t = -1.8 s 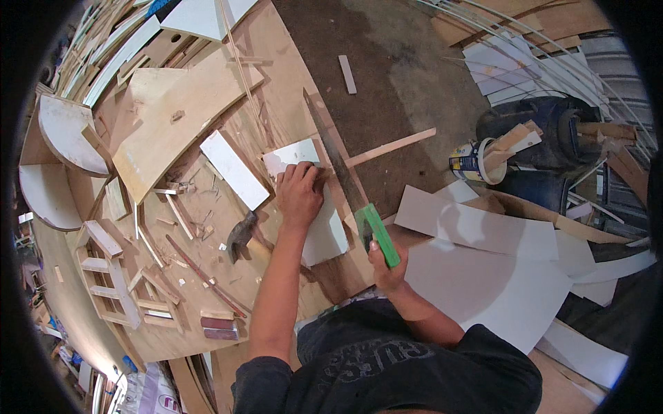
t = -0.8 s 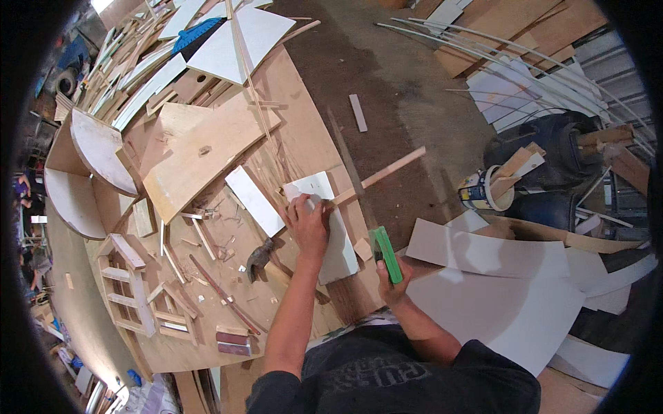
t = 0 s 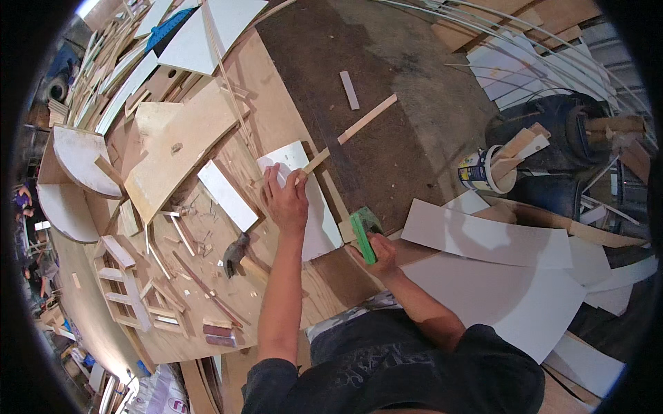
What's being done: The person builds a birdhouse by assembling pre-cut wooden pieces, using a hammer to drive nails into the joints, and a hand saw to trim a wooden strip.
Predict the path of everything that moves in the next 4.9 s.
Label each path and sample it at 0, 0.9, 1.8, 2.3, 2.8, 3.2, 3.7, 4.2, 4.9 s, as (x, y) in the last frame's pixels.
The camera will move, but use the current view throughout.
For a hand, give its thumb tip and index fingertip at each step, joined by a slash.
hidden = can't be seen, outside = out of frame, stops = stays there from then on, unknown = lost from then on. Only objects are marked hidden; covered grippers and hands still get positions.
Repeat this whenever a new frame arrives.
hand saw with green handle: (343, 176) (351, 180) (290, 193) (317, 187) (384, 159) (382, 158) (380, 171) (359, 173) (352, 171)
long thin wooden strip: (344, 138) (276, 205) (241, 214) (270, 194) (323, 157) (344, 150) (368, 156) (370, 162) (370, 162)
wide white board with chipped patch: (310, 202) (302, 204) (302, 204) (302, 204) (302, 204) (317, 186) (318, 178) stops
left hand: (302, 177)/(296, 170) (276, 273)/(269, 270) (250, 282)/(244, 280) (260, 270)/(254, 267) (290, 213)/(285, 209) (306, 198)/(300, 191) (321, 186)/(319, 177) (332, 182)/(332, 172) (335, 182)/(329, 175)
right hand: (351, 246)/(365, 244) (352, 247)/(362, 232) (321, 261)/(321, 245) (328, 266)/(341, 251) (378, 237)/(390, 222) (383, 224)/(395, 216) (372, 233)/(379, 213) (381, 235)/(384, 235) (376, 224)/(376, 228)

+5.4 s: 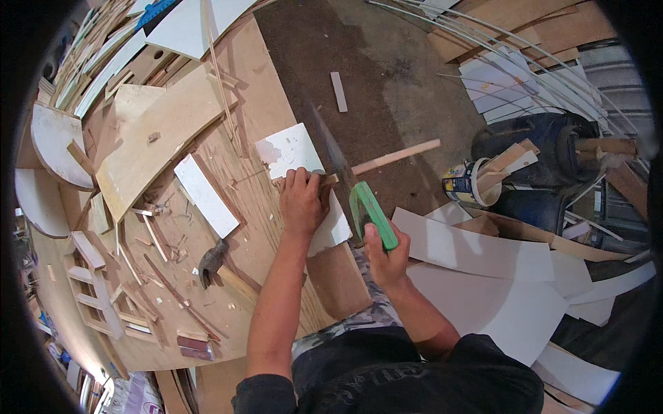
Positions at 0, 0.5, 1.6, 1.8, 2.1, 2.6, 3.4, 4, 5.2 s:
hand saw with green handle: (347, 176) (353, 181) (351, 174) (356, 196) (352, 179) (353, 183) (352, 188) (354, 193) (356, 203)
right hand: (366, 226)/(366, 231) (376, 230)/(370, 231) (373, 221)/(369, 223) (385, 247)/(379, 253) (376, 228)/(376, 234) (377, 235)/(376, 239) (372, 243)/(371, 238) (376, 252)/(379, 255) (380, 268)/(381, 268)

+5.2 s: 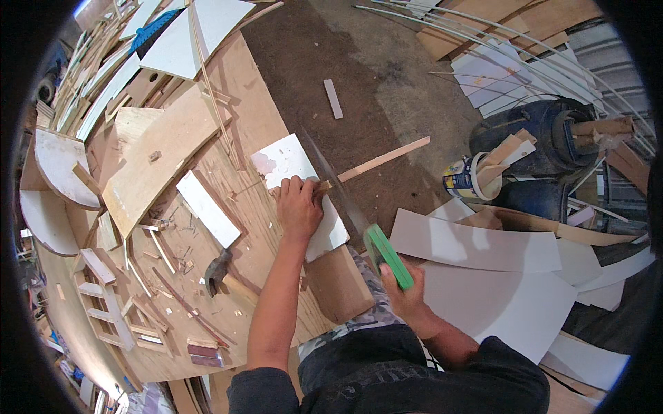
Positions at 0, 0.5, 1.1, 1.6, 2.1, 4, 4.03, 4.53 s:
hand saw with green handle: (351, 207) (347, 204) (349, 218) (349, 221) (356, 228) (351, 200) (349, 195) (350, 184)
right hand: (379, 269)/(380, 269) (372, 268)/(374, 266) (371, 285)/(372, 280) (374, 290)/(376, 285) (381, 288)/(382, 292) (363, 229)/(368, 240) (358, 226)/(365, 236) (354, 195)/(363, 217)

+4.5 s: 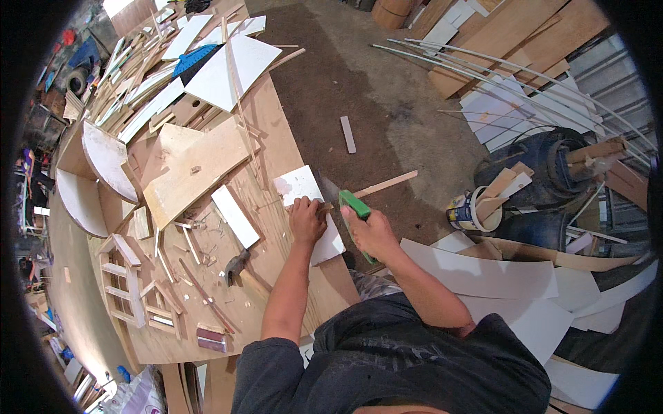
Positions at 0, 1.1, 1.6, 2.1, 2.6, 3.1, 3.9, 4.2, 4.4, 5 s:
hand saw with green handle: (343, 205) (336, 207) (336, 202) (335, 203) (333, 204) (336, 206) (341, 217) (340, 210) (340, 220) (343, 229)
right hand: (344, 212)/(352, 231) (341, 229)/(350, 238) (335, 215)/(343, 222) (335, 215)/(341, 224) (335, 220)/(343, 221) (343, 228)/(347, 238) (350, 249)/(354, 253) (347, 248)/(351, 248) (348, 269)/(353, 266) (352, 281)/(358, 279)

